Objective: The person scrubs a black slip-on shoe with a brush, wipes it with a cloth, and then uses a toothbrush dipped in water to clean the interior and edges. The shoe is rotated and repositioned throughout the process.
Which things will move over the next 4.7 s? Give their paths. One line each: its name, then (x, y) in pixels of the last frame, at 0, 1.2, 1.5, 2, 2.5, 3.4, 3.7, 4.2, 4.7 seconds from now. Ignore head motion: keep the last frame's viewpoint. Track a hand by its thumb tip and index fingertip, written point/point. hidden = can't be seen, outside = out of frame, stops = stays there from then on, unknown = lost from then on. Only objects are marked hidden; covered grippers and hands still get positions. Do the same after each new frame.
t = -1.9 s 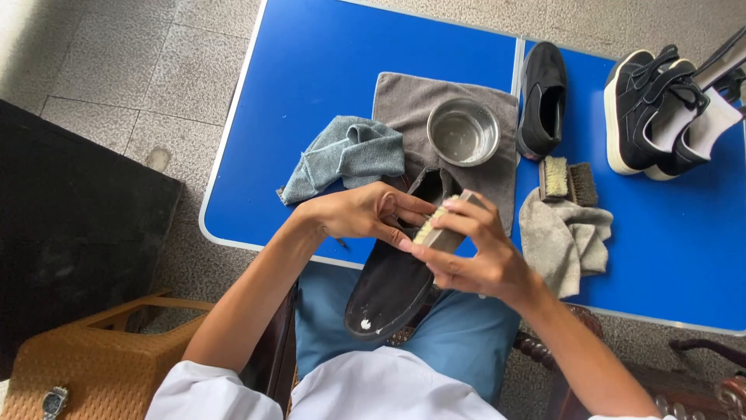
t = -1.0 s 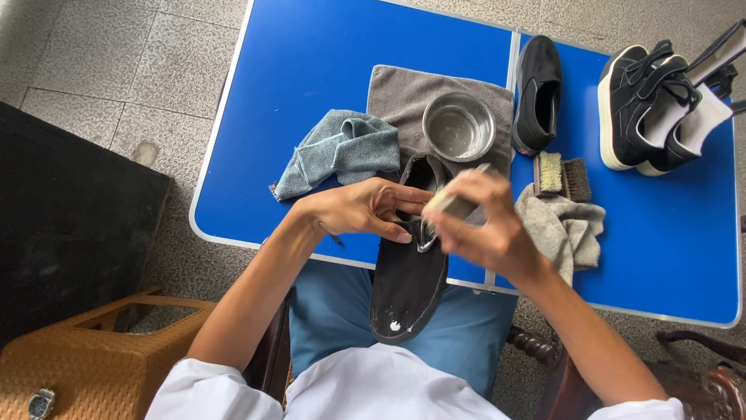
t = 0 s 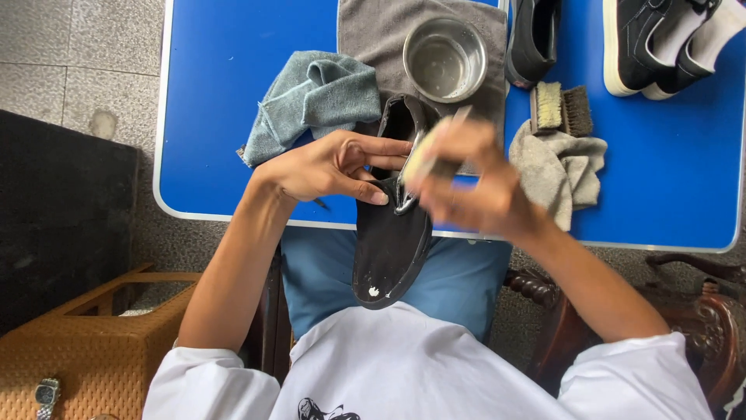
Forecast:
black slip-on shoe: (395, 210) (393, 215) (402, 208) (393, 198) (396, 201) (384, 228) (384, 221) (385, 228) (377, 232)
wooden brush with pale yellow bristles: (435, 154) (432, 140) (449, 142) (433, 173) (440, 172) (467, 133) (435, 193) (449, 126) (435, 144)
left hand: (378, 201)/(416, 149) (386, 201)/(421, 152) (390, 194)/(419, 137) (386, 192)/(411, 126) (385, 204)/(416, 141) (395, 210)/(417, 175) (395, 209)/(416, 174) (394, 221)/(415, 177) (390, 224)/(411, 184)
right hand: (424, 199)/(415, 191) (416, 185)/(406, 176) (425, 178)/(412, 168) (414, 217)/(400, 207) (420, 214)/(410, 214) (449, 176)/(440, 173) (427, 251)/(409, 250) (435, 166)/(423, 156) (426, 183)/(413, 179)

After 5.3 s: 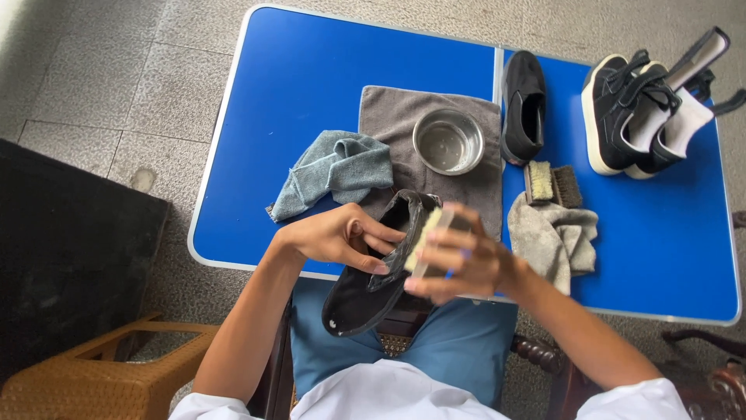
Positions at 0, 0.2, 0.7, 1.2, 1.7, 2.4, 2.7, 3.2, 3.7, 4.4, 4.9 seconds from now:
black slip-on shoe: (385, 266) (387, 276) (391, 269) (396, 263) (392, 280) (390, 266) (396, 273) (397, 276) (392, 280) (396, 294) (397, 279)
wooden brush with pale yellow bristles: (436, 245) (452, 191) (447, 220) (444, 195) (455, 186) (436, 222) (442, 211) (433, 262) (448, 246) (463, 211) (444, 229)
left hand: (382, 271)/(409, 242) (386, 268)/(412, 238) (390, 260)/(417, 220) (397, 255)/(418, 211) (394, 267)/(420, 224) (394, 257)/(416, 211) (400, 269)/(425, 225) (406, 279)/(433, 240) (402, 278)/(428, 242) (401, 287)/(429, 249) (404, 271)/(427, 228)
right hand: (422, 284)/(408, 289) (441, 220)/(433, 217) (425, 270)/(418, 272) (438, 227)/(431, 218) (440, 222)/(433, 226) (428, 266)/(423, 266) (432, 254)/(429, 251) (431, 312)/(413, 310) (439, 283)/(427, 289) (454, 250)/(447, 246) (430, 270)/(424, 267)

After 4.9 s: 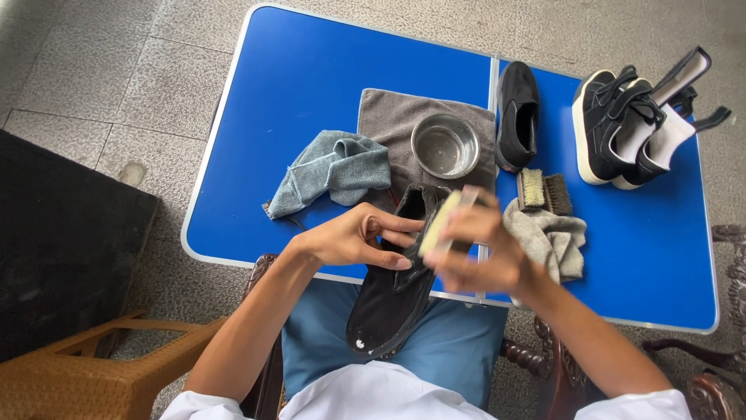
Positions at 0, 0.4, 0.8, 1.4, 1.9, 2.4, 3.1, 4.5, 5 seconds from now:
black slip-on shoe: (400, 275) (416, 254) (411, 264) (413, 244) (424, 236) (451, 233) (428, 223) (404, 223) (404, 224)
wooden brush with pale yellow bristles: (449, 226) (450, 214) (451, 209) (428, 263) (475, 213) (483, 215) (494, 218) (462, 226) (466, 228)
left hand: (407, 268)/(430, 226) (401, 263)/(427, 197) (401, 267)/(429, 203) (403, 264)/(430, 199) (396, 267)/(427, 197) (442, 248)/(464, 229) (380, 191)/(442, 203) (440, 261)/(436, 219) (434, 260)/(435, 217)
right hand: (434, 267)/(428, 263) (432, 250)/(427, 243) (433, 245)/(425, 241) (416, 296)/(401, 300) (504, 189)/(460, 185) (429, 272)/(443, 209) (520, 210)/(483, 200) (433, 257)/(422, 246) (432, 248)/(421, 240)

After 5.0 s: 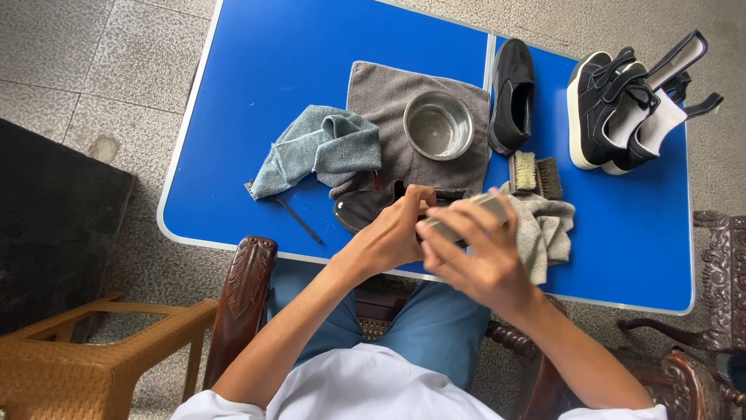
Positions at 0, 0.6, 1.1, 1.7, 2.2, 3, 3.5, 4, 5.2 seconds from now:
black slip-on shoe: (399, 212) (406, 214) (405, 209) (417, 222) (434, 222) (411, 215) (412, 220) (432, 232) (443, 257)
wooden brush with pale yellow bristles: (466, 219) (496, 204) (497, 202) (488, 228) (508, 256) (499, 243) (522, 219) (513, 276) (488, 229)
left hand: (429, 250)/(432, 206) (433, 247)/(428, 205) (432, 244)/(421, 203) (445, 277)/(429, 239) (449, 276)/(444, 243) (431, 270)/(450, 248) (432, 275)/(440, 255) (453, 288)/(444, 267) (438, 307)/(436, 285)
right hand: (430, 239)/(419, 231) (460, 220)/(454, 213) (455, 230)/(452, 223) (480, 266)/(468, 261) (490, 305)/(496, 296) (478, 281)/(467, 283) (508, 240)/(497, 219) (490, 321)/(505, 327) (499, 245)/(486, 220)

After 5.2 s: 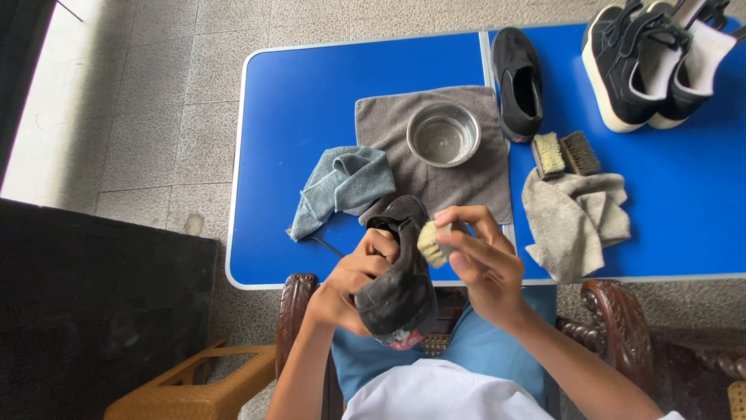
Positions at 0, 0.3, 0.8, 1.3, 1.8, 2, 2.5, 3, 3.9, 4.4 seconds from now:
black slip-on shoe: (397, 278) (393, 301) (383, 296) (379, 258) (366, 259) (395, 242) (404, 235) (401, 236) (399, 238) (392, 235)
wooden brush with pale yellow bristles: (441, 241) (439, 246) (438, 246) (456, 226) (460, 261) (478, 260) (500, 239) (461, 228) (441, 246) (436, 237)
left hand: (402, 325)/(393, 306) (356, 333)/(372, 323) (351, 316)/(351, 325) (349, 276)/(348, 286) (283, 253)/(296, 270) (321, 265)/(333, 252) (407, 261)/(345, 221) (427, 253)/(376, 219) (424, 251)/(370, 225) (417, 252)/(359, 225)
right hand: (455, 255)/(435, 234) (446, 271)/(434, 273) (439, 279)/(425, 265) (481, 231)/(454, 213) (466, 236)/(432, 238) (492, 235)/(465, 228) (489, 232)/(483, 213) (463, 245)/(471, 211) (429, 266)/(430, 242) (424, 258)/(418, 237)

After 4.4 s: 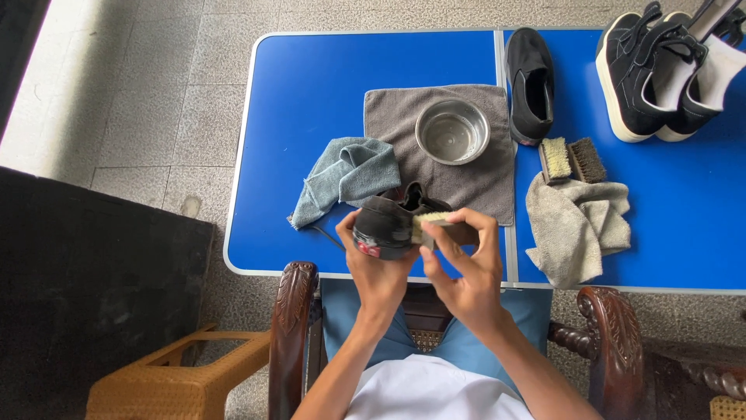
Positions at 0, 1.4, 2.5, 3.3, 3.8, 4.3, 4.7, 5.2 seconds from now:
black slip-on shoe: (396, 225) (393, 228) (397, 239) (402, 236) (402, 238) (393, 244) (406, 246) (398, 252)
wooden brush with pale yellow bristles: (442, 229) (433, 229) (461, 237) (446, 245) (454, 246) (460, 248) (437, 241) (473, 262)
left hand: (420, 244)/(364, 212) (431, 254)/(363, 212) (426, 258)/(402, 235) (438, 274)/(394, 212) (421, 260)/(383, 211) (414, 259)/(389, 218) (441, 276)/(416, 224) (404, 272)/(395, 222)
right hand: (427, 249)/(424, 227) (429, 244)/(418, 228) (460, 252)/(446, 239) (442, 260)/(423, 253) (454, 260)/(438, 251) (463, 259)/(444, 256) (440, 258)/(422, 255) (470, 277)/(460, 268)

